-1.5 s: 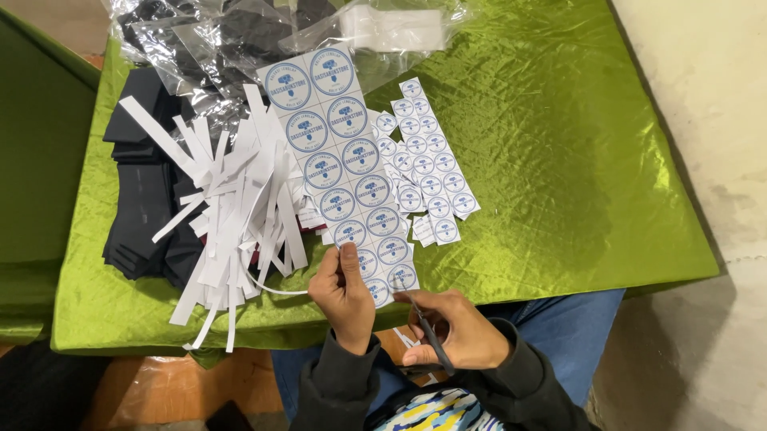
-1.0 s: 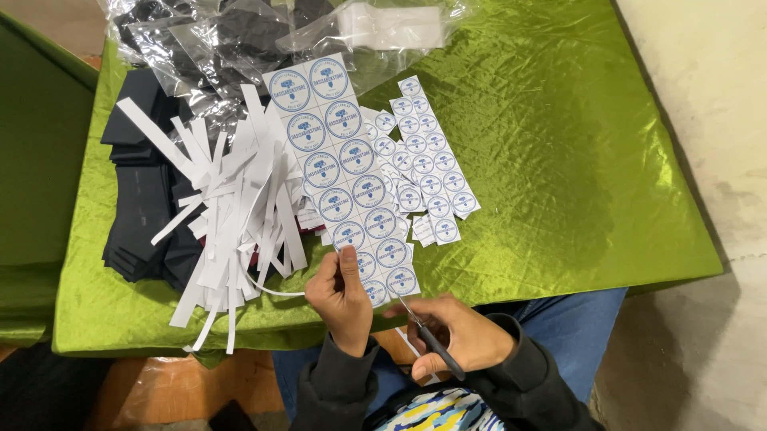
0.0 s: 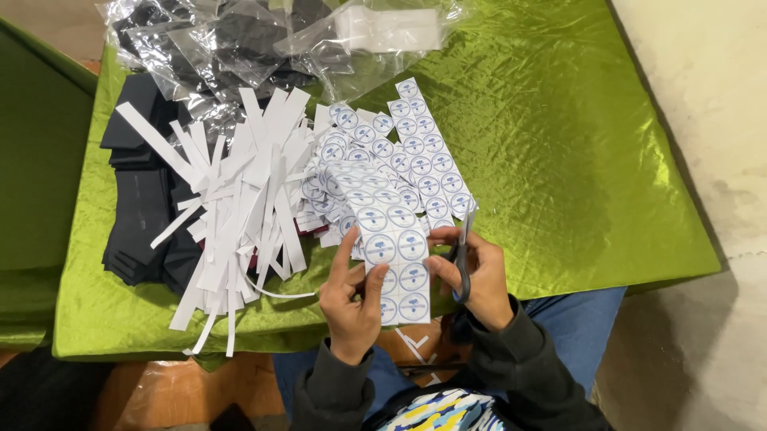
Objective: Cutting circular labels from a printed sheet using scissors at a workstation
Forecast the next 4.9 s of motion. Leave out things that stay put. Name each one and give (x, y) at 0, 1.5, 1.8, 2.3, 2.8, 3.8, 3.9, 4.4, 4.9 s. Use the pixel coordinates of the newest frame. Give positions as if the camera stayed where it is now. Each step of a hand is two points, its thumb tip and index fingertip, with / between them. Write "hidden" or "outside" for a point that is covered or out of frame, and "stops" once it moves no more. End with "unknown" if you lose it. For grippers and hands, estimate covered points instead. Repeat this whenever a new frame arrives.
black-handled scissors: (461, 257) (435, 284) (423, 256) (431, 296) (398, 301) (377, 303) (372, 302) stops
printed sheet of round blue labels: (386, 233) (323, 184) (337, 185) (336, 183) stops
left hand: (378, 270)/(353, 239) (329, 246)/(339, 248) (335, 244)/(343, 246) (332, 244)/(339, 243) (332, 246)/(339, 245) (328, 252)/(340, 257) (332, 258)/(338, 256) (334, 261)/(339, 275) (335, 261)/(342, 270)
right hand: (428, 260)/(433, 234) (398, 280)/(401, 251) (392, 269)/(402, 256) (398, 322)/(405, 294) (377, 333)/(389, 323) (343, 323)/(367, 311) (345, 320)/(355, 304) stops

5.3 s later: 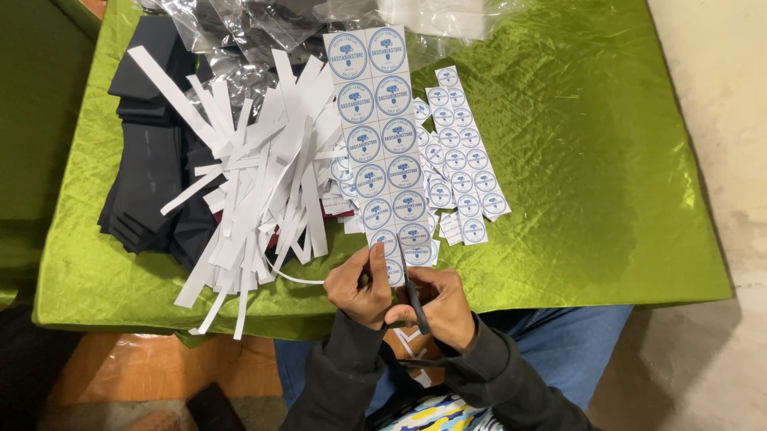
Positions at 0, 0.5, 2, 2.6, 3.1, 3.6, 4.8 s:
black-handled scissors: (412, 292) (412, 286) (414, 278) (413, 271) (421, 257) (426, 250) (429, 236)
printed sheet of round blue labels: (383, 158) (387, 159) (403, 170) stops
left hand: (373, 245)/(379, 249) (379, 244)/(379, 239) (398, 272)/(386, 244) (401, 262)/(393, 244) (393, 257)/(388, 258) stops
right hand: (379, 318)/(389, 289) (383, 311)/(391, 282) (385, 297)/(393, 266) (386, 290)/(395, 257) (395, 278)/(417, 270) (401, 267)/(429, 266) (400, 250)/(403, 234)

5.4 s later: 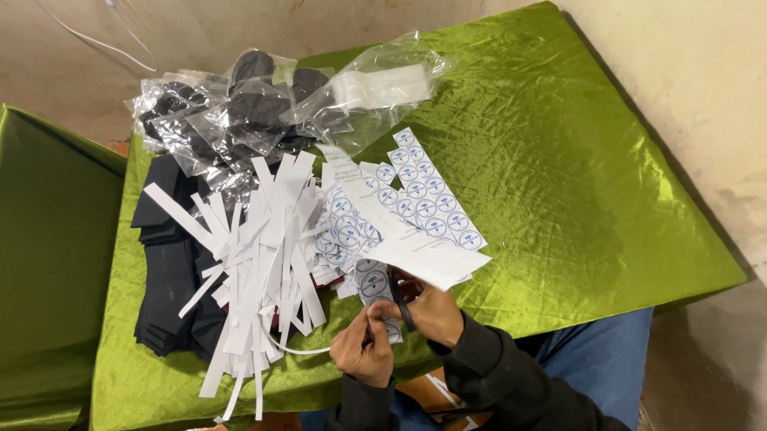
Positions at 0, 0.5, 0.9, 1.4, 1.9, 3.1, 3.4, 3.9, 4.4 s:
black-handled scissors: (398, 297) (462, 265) (420, 208) (425, 212) (419, 208) (388, 244) stops
printed sheet of round blue labels: (389, 251) (379, 249) (369, 232) (371, 226) (383, 221) (363, 215) (364, 215) (364, 219) (366, 226)
left hand: (374, 316)/(369, 302) (360, 315)/(366, 310) (375, 306)/(385, 314) (366, 302)/(377, 320) (370, 224)/(371, 237) (344, 205)/(354, 228) (350, 208)/(354, 238) stops
right hand: (377, 309)/(383, 276) (435, 279)/(436, 239) (391, 218)/(399, 200) (404, 233)/(401, 211) (389, 226)/(394, 204) (366, 264)/(367, 250) (358, 258)/(361, 240) (367, 260)/(370, 241) (368, 262)/(371, 240)

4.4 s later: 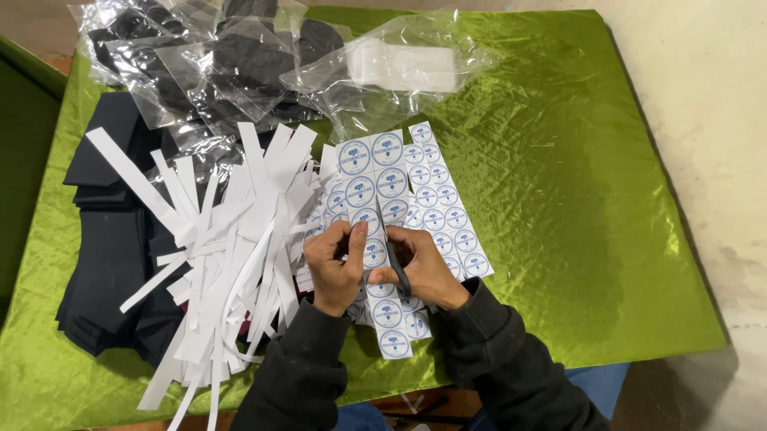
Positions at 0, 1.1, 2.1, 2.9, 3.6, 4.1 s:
black-handled scissors: (391, 251) (400, 245) (404, 239) (409, 233) (422, 219) (442, 210)
printed sheet of round blue labels: (375, 237) (382, 248) (389, 259) (397, 274) (395, 274) (386, 280)
single-column strip of round blue labels: hidden hidden (421, 264) (421, 304) stops
left hand: (360, 218)/(357, 252) (380, 233)/(366, 261) (384, 241)/(374, 267) (392, 246)/(388, 269) (389, 245)/(381, 274) (397, 245)/(374, 269)
right hand: (367, 275)/(371, 248) (364, 265)/(366, 230) (375, 256)/(382, 231) (384, 246)/(390, 222) (394, 228)/(404, 213) (410, 215)/(418, 200)

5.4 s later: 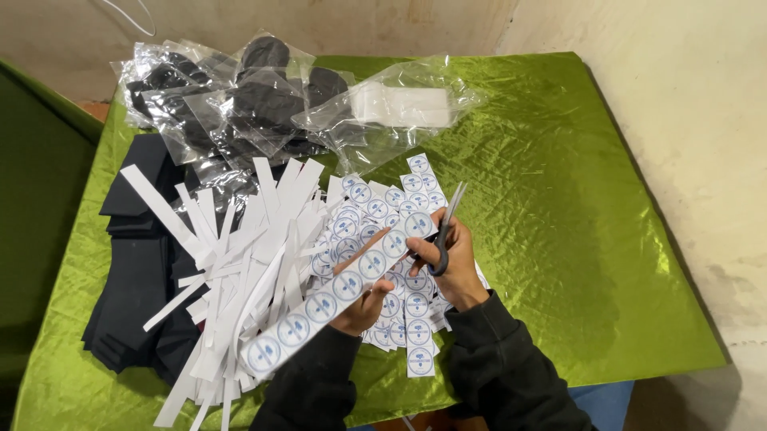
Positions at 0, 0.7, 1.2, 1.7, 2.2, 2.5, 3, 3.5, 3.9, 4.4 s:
black-handled scissors: (442, 236) (388, 291) (387, 283) (392, 284) (392, 283) (390, 282) (389, 280) (387, 277) (388, 271) (419, 246)
printed sheet of round blue labels: (345, 287) (293, 282) (303, 281) (307, 279) (307, 277) (307, 277) (306, 280) (294, 284) (295, 284) (312, 277)
left hand: (396, 286)/(397, 232) (338, 237)/(349, 255) (366, 243)/(366, 256) (373, 244)/(372, 261) (377, 250)/(372, 267) (373, 246)/(370, 259) (373, 246)/(373, 266) (373, 251)/(373, 266) (374, 250)/(373, 260) (368, 247)/(376, 263)
right hand: (409, 239)/(429, 231) (360, 318)/(366, 300) (358, 307)/(364, 287) (363, 304)/(369, 288) (362, 304)/(372, 293) (362, 301)/(374, 290) (363, 299)/(375, 288) (363, 298)/(375, 285) (364, 292)/(375, 281) (392, 254)/(398, 253)

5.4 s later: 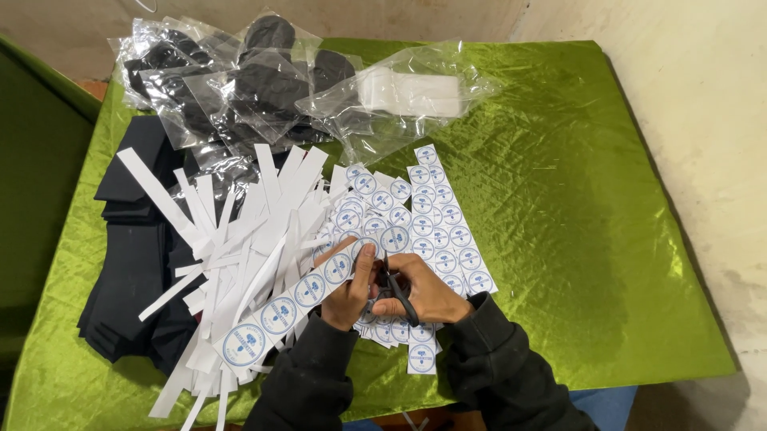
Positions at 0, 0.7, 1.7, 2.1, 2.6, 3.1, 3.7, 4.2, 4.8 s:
black-handled scissors: (393, 284) (394, 284) (389, 277) (389, 277) (391, 275) (415, 250) (397, 284) (398, 279) (397, 276)
printed sheet of round blue labels: (310, 291) (311, 290) (310, 289) (309, 289) (301, 297) (323, 300) (333, 258) (342, 261) (341, 261)
left hand: (381, 257)/(371, 237) (386, 262)/(374, 243) (379, 264)/(372, 244) (369, 245)/(374, 251) (368, 239)/(371, 250) (380, 240)/(381, 267) (353, 235)/(356, 246) (357, 238)/(368, 259) (356, 237)/(367, 260)
right hand: (363, 309)/(368, 291) (363, 305)/(373, 295) (366, 301)/(375, 287) (366, 300)/(378, 287) (368, 297)/(379, 288) (386, 257)/(393, 258) (367, 305)/(367, 287) (368, 299)/(370, 285) (369, 296)/(374, 284)

